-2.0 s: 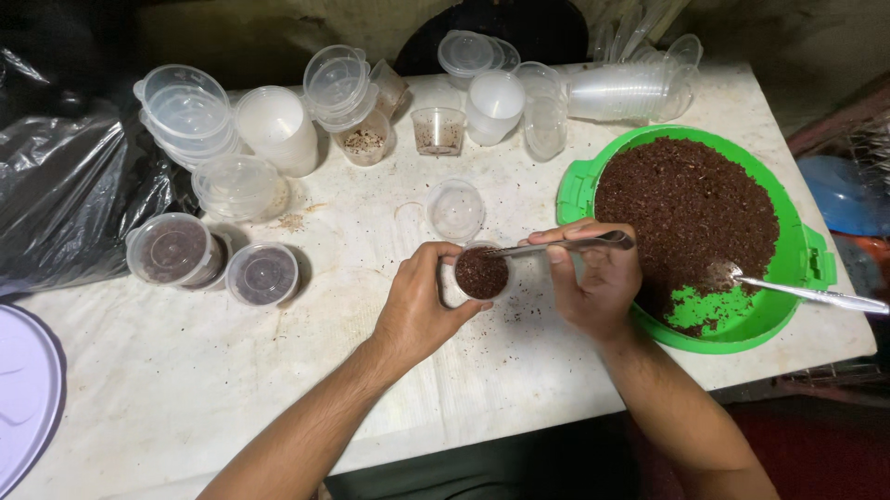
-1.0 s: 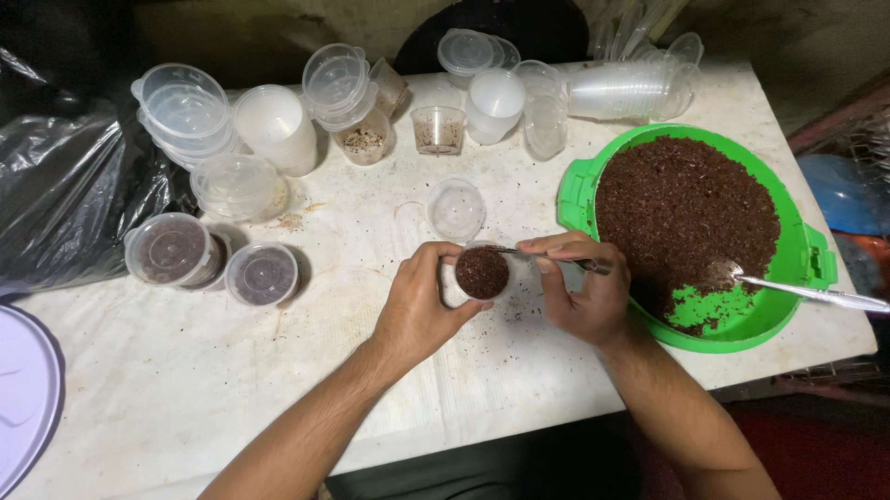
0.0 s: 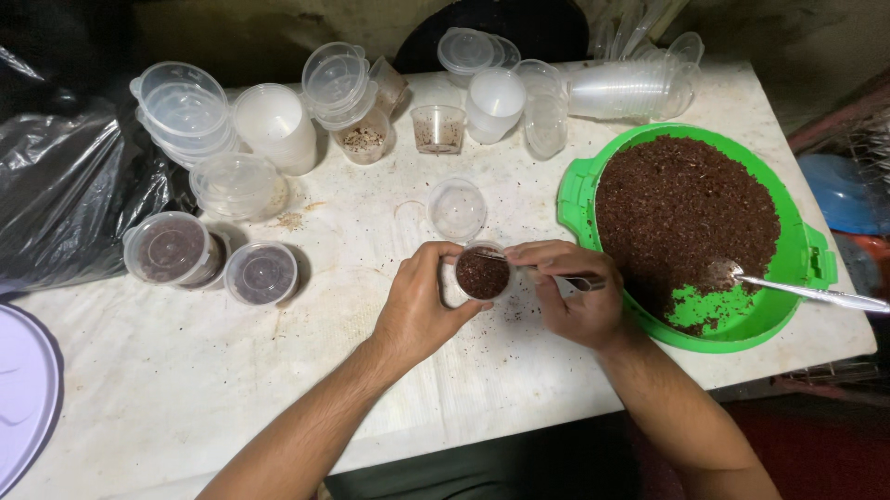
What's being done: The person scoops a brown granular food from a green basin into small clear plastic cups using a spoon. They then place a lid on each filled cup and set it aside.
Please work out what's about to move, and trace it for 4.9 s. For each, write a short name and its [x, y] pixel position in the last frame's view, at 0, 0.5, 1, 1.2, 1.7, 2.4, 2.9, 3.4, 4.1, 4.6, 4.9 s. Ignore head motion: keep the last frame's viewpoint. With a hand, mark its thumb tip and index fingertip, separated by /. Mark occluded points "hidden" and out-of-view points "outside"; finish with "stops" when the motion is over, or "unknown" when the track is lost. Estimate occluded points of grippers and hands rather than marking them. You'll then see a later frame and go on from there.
small serrated metal tongs: [544, 268] [535, 272] [534, 277] [535, 276] [554, 260] [548, 262] [568, 250] [558, 278] [544, 286] [548, 282] [552, 278]
right hand: [531, 268]/[540, 266] [522, 270]/[527, 272] [523, 275]/[524, 279] [522, 273]/[524, 277] [549, 262]/[565, 260] [534, 265]/[546, 259] [561, 252]/[576, 241] [562, 283]/[589, 285] [559, 297]/[547, 283] [562, 297]/[552, 273] [563, 299]/[558, 272]

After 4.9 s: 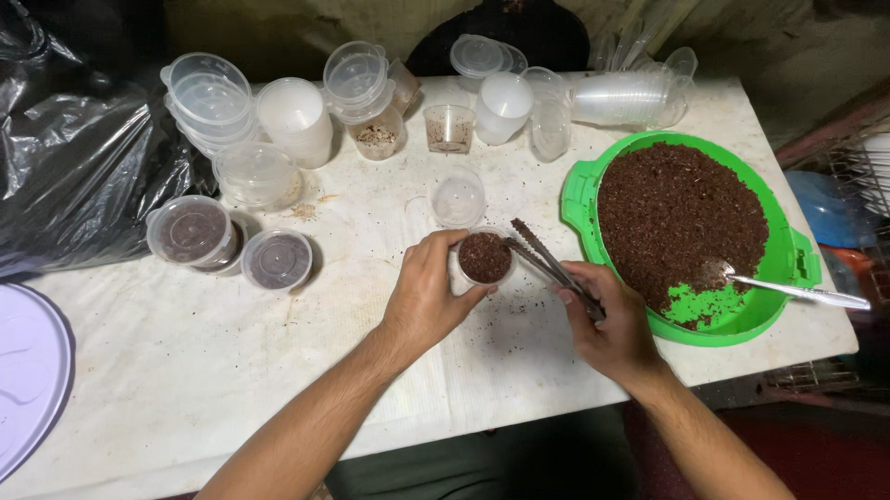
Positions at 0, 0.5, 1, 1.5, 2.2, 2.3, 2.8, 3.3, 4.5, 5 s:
small serrated metal tongs: [555, 271] [550, 277] [555, 273] [541, 268] [543, 270] [539, 271] [532, 274] [526, 277] [527, 283] [536, 278]
right hand: [564, 291]/[560, 265] [562, 297]/[559, 272] [570, 294]/[565, 269] [567, 282]/[549, 281] [571, 285]/[551, 283] [562, 286]/[545, 284] [551, 288]/[537, 285] [550, 292]/[530, 286] [551, 292]/[534, 295] [561, 286]/[545, 288]

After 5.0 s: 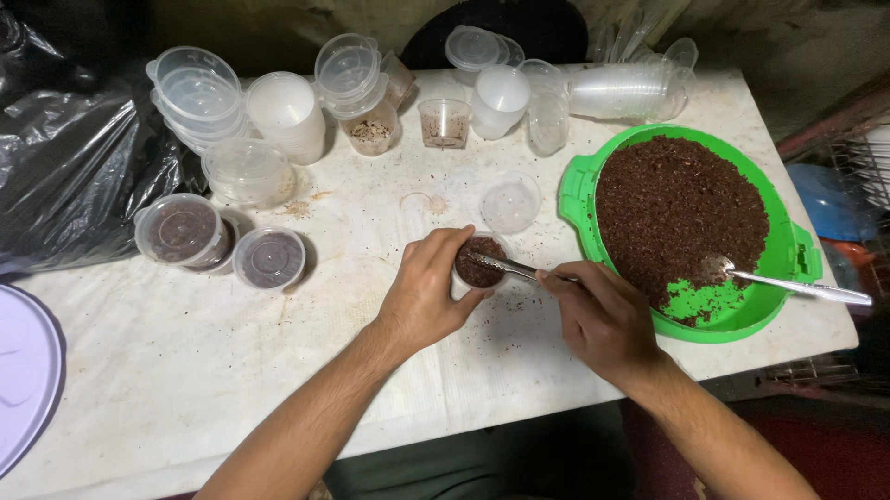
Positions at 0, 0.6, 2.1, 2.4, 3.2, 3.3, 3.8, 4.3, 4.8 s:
small serrated metal tongs: [533, 274] [522, 271] [548, 250] [531, 255] [521, 263] [520, 265] [528, 267] [531, 268] [534, 275]
right hand: [558, 282]/[541, 284] [544, 281]/[524, 279] [578, 262]/[566, 267] [558, 259]/[552, 269] [549, 267]/[541, 277] [547, 273]/[540, 280] [556, 276]/[543, 282] [559, 274]/[545, 282] [563, 281]/[548, 287]

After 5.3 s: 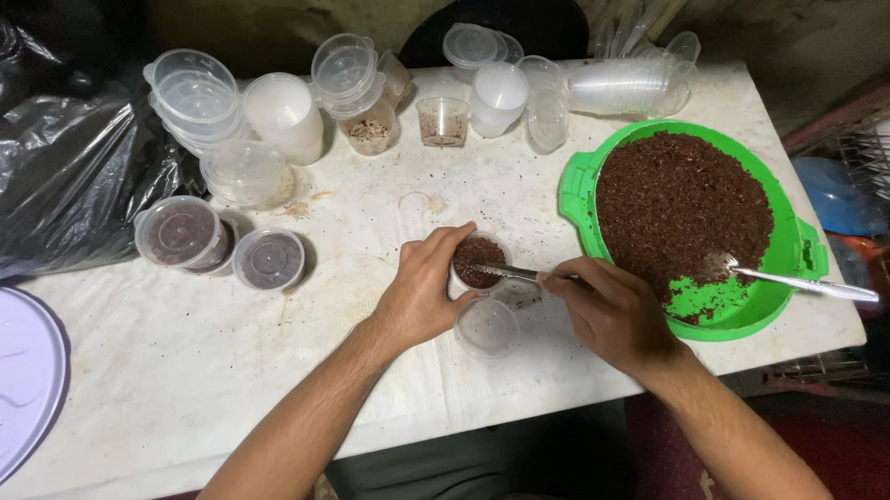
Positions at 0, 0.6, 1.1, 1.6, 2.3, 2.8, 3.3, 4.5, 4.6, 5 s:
small serrated metal tongs: [535, 276] [532, 279] [532, 278] [523, 272] [535, 268] [539, 274] [556, 261] [542, 266] stops
right hand: [563, 280]/[546, 289] [558, 283]/[529, 286] [557, 282]/[534, 287] [548, 278]/[526, 281] [552, 276]/[543, 281] [559, 278]/[551, 286] [582, 269]/[572, 279] [568, 279]/[552, 280] stops

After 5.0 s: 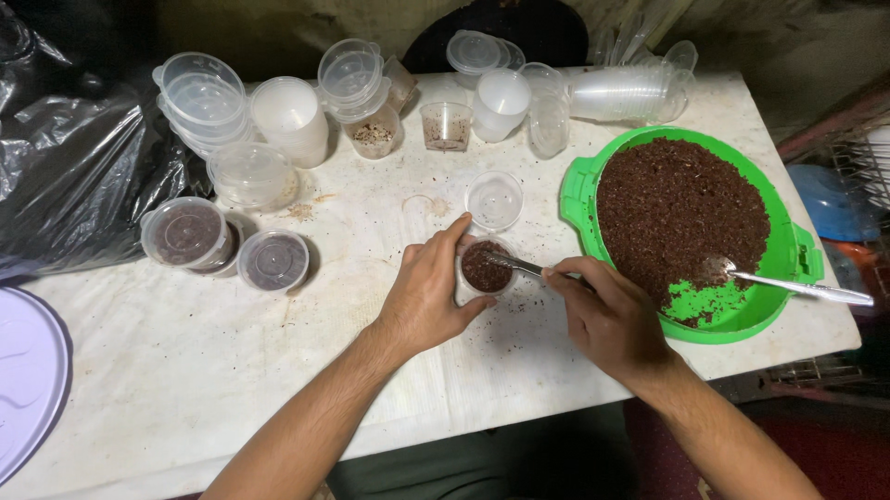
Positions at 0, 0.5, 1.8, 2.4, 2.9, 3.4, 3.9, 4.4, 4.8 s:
small serrated metal tongs: [542, 272] [546, 274] [537, 281] [583, 282] [755, 302] [736, 319] [716, 301] [684, 295] [701, 289]
left hand: [486, 302]/[468, 218] [485, 300]/[465, 215] [485, 296]/[465, 215] [500, 307]/[451, 208] [616, 308]/[581, 318] [642, 281]/[655, 250] [636, 282]/[657, 256] [634, 279]/[658, 254] [644, 265]/[660, 231]
right hand: [566, 282]/[548, 283] [569, 284]/[553, 283] [559, 299]/[549, 286] [594, 301]/[590, 276] [787, 321]/[774, 312] [768, 331]/[767, 344] [732, 299]/[748, 333] [701, 291]/[695, 311] [726, 290]/[718, 302]

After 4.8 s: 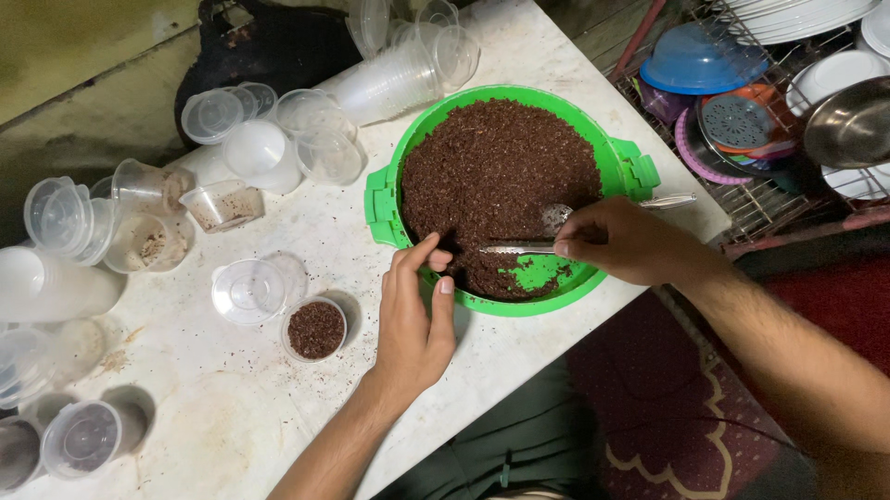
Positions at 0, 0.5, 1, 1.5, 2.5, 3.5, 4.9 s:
small serrated metal tongs: [545, 249] [565, 226] [500, 254] [375, 304] [355, 319] [361, 322] [349, 305]
left hand: [438, 280]/[437, 239] [405, 211]/[435, 181] [375, 244]/[429, 207] [167, 363]/[185, 323] [327, 357]/[272, 337] stops
right hand: [565, 242]/[566, 254] [586, 231]/[581, 234] [533, 254]/[525, 262] [385, 302]/[389, 302] [378, 332]/[365, 310] [383, 324]/[379, 321] [369, 308]/[381, 310]

